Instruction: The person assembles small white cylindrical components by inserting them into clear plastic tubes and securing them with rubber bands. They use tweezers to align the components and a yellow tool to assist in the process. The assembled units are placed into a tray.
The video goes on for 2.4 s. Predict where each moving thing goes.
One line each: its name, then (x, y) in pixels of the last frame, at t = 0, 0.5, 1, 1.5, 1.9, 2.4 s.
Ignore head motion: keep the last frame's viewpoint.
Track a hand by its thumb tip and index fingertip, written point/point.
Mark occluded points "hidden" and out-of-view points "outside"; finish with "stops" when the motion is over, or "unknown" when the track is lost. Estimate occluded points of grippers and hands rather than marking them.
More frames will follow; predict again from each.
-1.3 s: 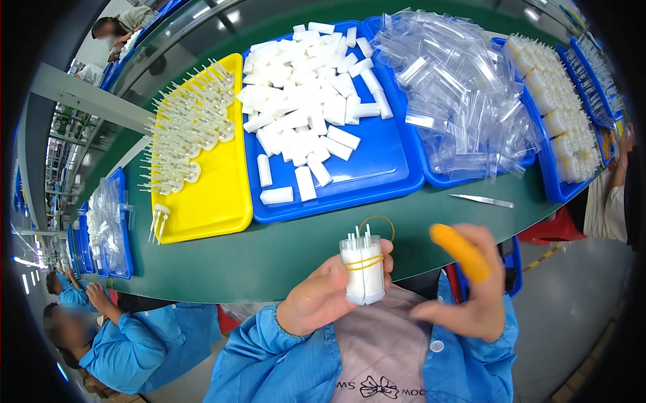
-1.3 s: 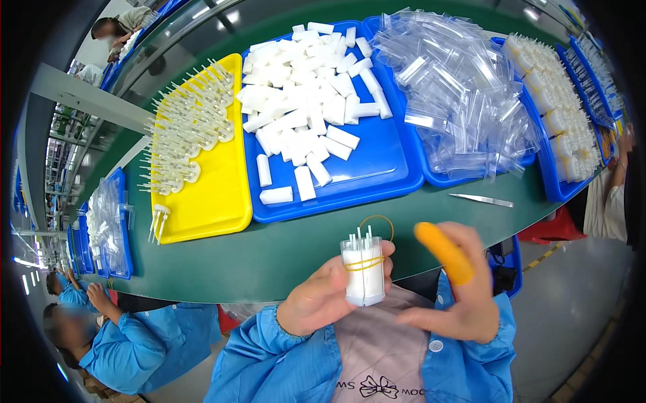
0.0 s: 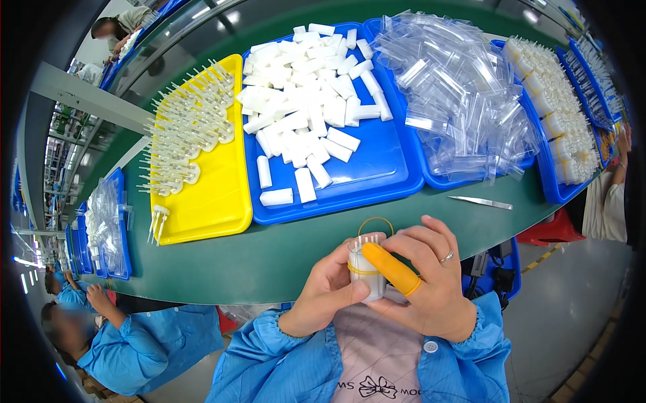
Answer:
left hand: (364, 281)/(376, 235) (362, 280)/(379, 238) (364, 279)/(377, 235) (362, 275)/(382, 235) (357, 267)/(382, 234) (349, 257)/(376, 232)

